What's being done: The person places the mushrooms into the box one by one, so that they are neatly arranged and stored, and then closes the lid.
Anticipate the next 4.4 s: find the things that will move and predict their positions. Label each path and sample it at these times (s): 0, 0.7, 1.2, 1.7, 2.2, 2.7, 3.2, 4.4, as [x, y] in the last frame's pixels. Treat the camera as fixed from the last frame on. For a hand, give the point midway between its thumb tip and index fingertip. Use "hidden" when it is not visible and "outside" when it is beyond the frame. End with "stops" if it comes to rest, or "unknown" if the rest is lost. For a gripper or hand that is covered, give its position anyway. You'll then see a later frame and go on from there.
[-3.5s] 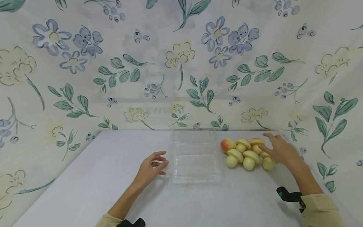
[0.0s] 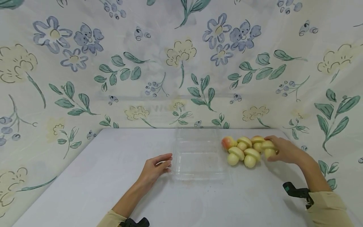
pale yellow toy mushroom: [269, 149] [264, 145] [256, 147] [250, 149] [242, 149] [227, 144] [211, 146] [183, 154]
right hand: [254, 149] [250, 143] [243, 146] [236, 148] [229, 148] [215, 143] [198, 147] [171, 153]

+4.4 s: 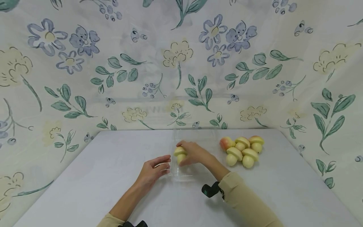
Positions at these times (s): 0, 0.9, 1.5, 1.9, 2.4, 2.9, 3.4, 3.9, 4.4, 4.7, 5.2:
right hand: [169, 155] [172, 150] [190, 142] [209, 143] [220, 144] [227, 147] [233, 149] [235, 153] [237, 157] stops

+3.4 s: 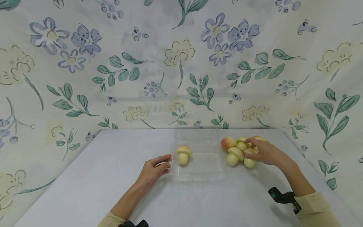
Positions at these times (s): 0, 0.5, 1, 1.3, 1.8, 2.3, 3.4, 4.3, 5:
pale yellow toy mushroom: [250, 159] [251, 158] [250, 158] [250, 158] [251, 158] [251, 158] [255, 154] [248, 151] [230, 147]
right hand: [234, 149] [236, 153] [238, 157] [237, 157] [238, 157] [239, 157] [241, 153] [234, 150] [217, 145]

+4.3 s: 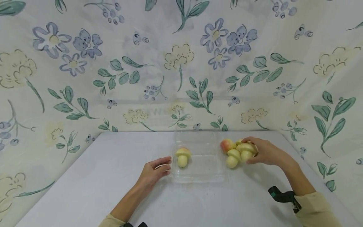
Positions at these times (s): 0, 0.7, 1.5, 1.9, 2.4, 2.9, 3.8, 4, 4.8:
pale yellow toy mushroom: [247, 152] [229, 148] [215, 150] [209, 154] [205, 155] [203, 156] [199, 159] stops
right hand: [233, 152] [216, 147] [203, 150] [198, 154] [193, 154] [191, 156] [187, 158] [187, 156] [190, 154]

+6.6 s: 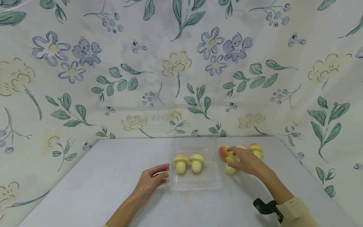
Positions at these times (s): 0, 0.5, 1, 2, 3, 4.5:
pale yellow toy mushroom: [231, 165] [233, 165] [232, 165] [232, 165] [233, 162] [225, 154]

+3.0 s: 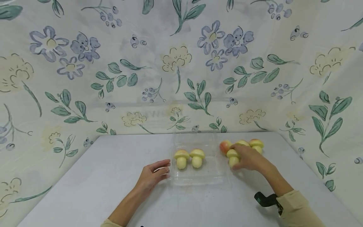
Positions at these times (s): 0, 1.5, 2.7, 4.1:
pale yellow toy mushroom: [234, 158] [226, 150] [211, 157] [210, 157]
right hand: [221, 157] [214, 150] [199, 155] [215, 143]

